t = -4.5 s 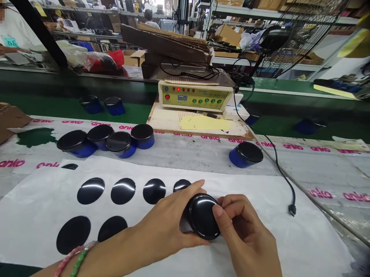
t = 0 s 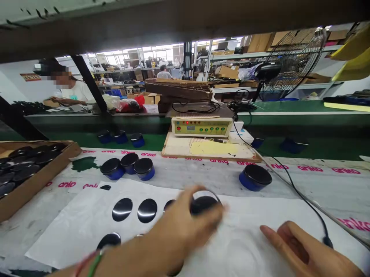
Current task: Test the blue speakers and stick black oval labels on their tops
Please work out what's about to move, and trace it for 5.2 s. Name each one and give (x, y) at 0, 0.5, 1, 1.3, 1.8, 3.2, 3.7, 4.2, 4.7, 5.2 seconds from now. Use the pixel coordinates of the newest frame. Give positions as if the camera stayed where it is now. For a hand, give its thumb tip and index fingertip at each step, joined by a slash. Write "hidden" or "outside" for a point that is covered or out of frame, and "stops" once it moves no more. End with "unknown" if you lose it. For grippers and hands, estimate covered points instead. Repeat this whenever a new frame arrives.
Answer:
blue speaker with black top: (205, 208) (147, 138) stops
blue speaker with black top: (145, 168) (145, 168) (171, 198) (172, 197) (204, 241) (206, 245) (192, 194) (137, 137) stops
blue speaker with black top: (129, 162) (129, 162) (129, 162) (129, 162) (129, 162) (129, 162) (129, 162) (129, 162) (146, 199) (142, 196)
black oval label: (175, 269) (175, 269) (175, 269) (167, 272) (232, 236) (202, 235) (187, 189) hidden hidden hidden
black oval label: (169, 205) (169, 205) (169, 205) (169, 205) (169, 205) (169, 205) (169, 205) (169, 205) (167, 220) (174, 228)
left hand: (207, 207)/(206, 184) (159, 154)/(158, 143) (176, 207)/(173, 179) (178, 209)/(169, 175) (210, 272)/(200, 201) (213, 266)/(199, 198) (192, 206)/(200, 185) (152, 142)/(149, 137) (152, 196)/(141, 176) (148, 198)/(133, 175)

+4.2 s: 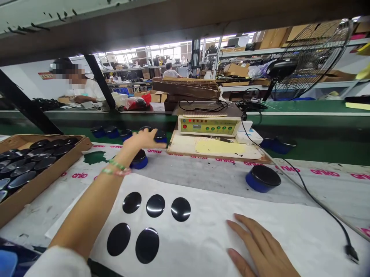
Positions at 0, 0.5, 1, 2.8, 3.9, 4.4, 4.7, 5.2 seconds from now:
blue speaker with black top: (139, 160) (152, 195) (148, 192) (207, 246) (148, 137) stops
blue speaker with black top: (121, 164) (121, 164) (121, 164) (121, 164) (131, 172) (134, 198) (136, 197) (197, 250)
black oval label: (181, 209) (176, 213) (189, 221) (214, 249) hidden hidden hidden hidden
black oval label: (147, 245) (147, 245) (147, 245) (147, 245) (147, 245) (147, 245) (134, 274) (222, 237)
left hand: (159, 140)/(156, 135) (158, 191)/(148, 172) (155, 194)/(141, 171) (217, 275)/(214, 224) (139, 179)/(132, 161) (143, 200)/(134, 181) (146, 204)/(136, 183) outside/(186, 211)
right hand: (231, 250)/(230, 224) (169, 223)/(169, 209) (190, 228)/(194, 234) (225, 230)/(251, 260) outside/(149, 276) outside/(131, 254) outside (228, 224)/(231, 239)

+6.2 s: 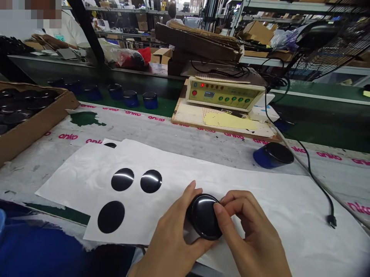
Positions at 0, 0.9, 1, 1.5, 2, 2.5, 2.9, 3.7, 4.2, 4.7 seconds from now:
blue speaker with black top: (203, 216) (212, 219) (211, 219) (223, 223) (188, 80) (187, 71) stops
blue speaker with black top: (273, 155) (273, 155) (273, 155) (273, 155) (273, 155) (273, 155) (273, 156) (284, 137) (284, 116) (273, 112)
blue speaker with black top: (283, 124) (283, 124) (283, 124) (283, 124) (283, 124) (309, 110) (283, 198) stops
black USB cable: (308, 157) (308, 157) (308, 157) (308, 157) (308, 157) (308, 157) (308, 157) (326, 127) (308, 103) (285, 109)
left hand: (208, 235)/(195, 184) (212, 236)/(192, 182) (212, 236)/(194, 183) (210, 232)/(232, 211) (189, 84)/(183, 77) (253, 156)/(259, 155) (284, 164)/(301, 140) (323, 140)/outside (311, 102)/outside (295, 102)/(338, 48)
right hand: (220, 205)/(224, 222) (225, 207)/(233, 225) (225, 206)/(233, 225) unknown

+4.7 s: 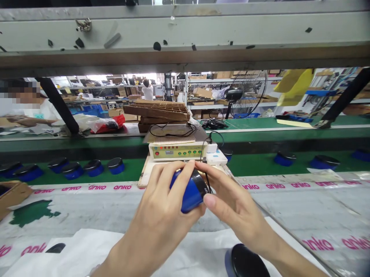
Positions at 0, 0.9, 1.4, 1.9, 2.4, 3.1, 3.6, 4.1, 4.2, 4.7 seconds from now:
blue speaker with black top: (191, 191) (188, 190) (189, 192) (152, 162) (170, 184) (159, 201) stops
blue speaker with black top: (247, 263) (247, 263) (247, 263) (247, 263) (247, 263) (247, 263) (214, 226) (202, 205) (203, 207) (216, 211)
black USB cable: (207, 177) (206, 177) (207, 177) (210, 184) (196, 150) (251, 193) (253, 196) (253, 186) (249, 185) (212, 181)
left hand: (194, 190)/(196, 162) (190, 189)/(195, 160) (187, 192)/(196, 162) (168, 166)/(160, 139) (184, 187)/(185, 158) (166, 216)/(174, 187) (228, 262)/(221, 194) (228, 242)/(200, 180) (223, 228)/(196, 178) (221, 230)/(240, 217)
right hand: (205, 195)/(198, 163) (205, 200)/(200, 163) (205, 200)/(200, 165) (208, 186)/(203, 159) (188, 184)/(183, 160) (276, 185)/(268, 182) (270, 250)/(255, 232) (260, 247)/(234, 222) (258, 245)/(233, 221) (231, 223)/(220, 214)

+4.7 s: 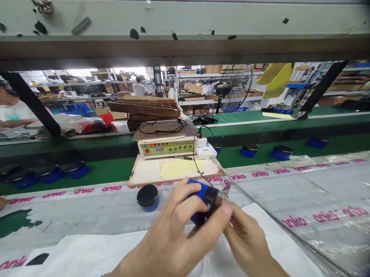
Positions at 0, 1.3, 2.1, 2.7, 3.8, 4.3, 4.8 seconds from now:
blue speaker with black top: (203, 202) (203, 210) (183, 191) (187, 198) (202, 173) (176, 194) (180, 199)
black USB cable: (201, 174) (200, 174) (208, 180) (185, 163) (215, 144) (203, 172) (223, 174)
left hand: (206, 220)/(222, 207) (211, 227)/(208, 209) (184, 191)/(177, 164) (182, 199)/(183, 176) (182, 186)/(183, 161) (162, 172)/(183, 170) (176, 186)/(175, 168)
right hand: (217, 213)/(206, 205) (218, 222)/(210, 215) (236, 200)/(234, 220) (194, 213)/(210, 213) (206, 159)/(216, 156) (217, 198)/(225, 218) (211, 206)/(223, 226)

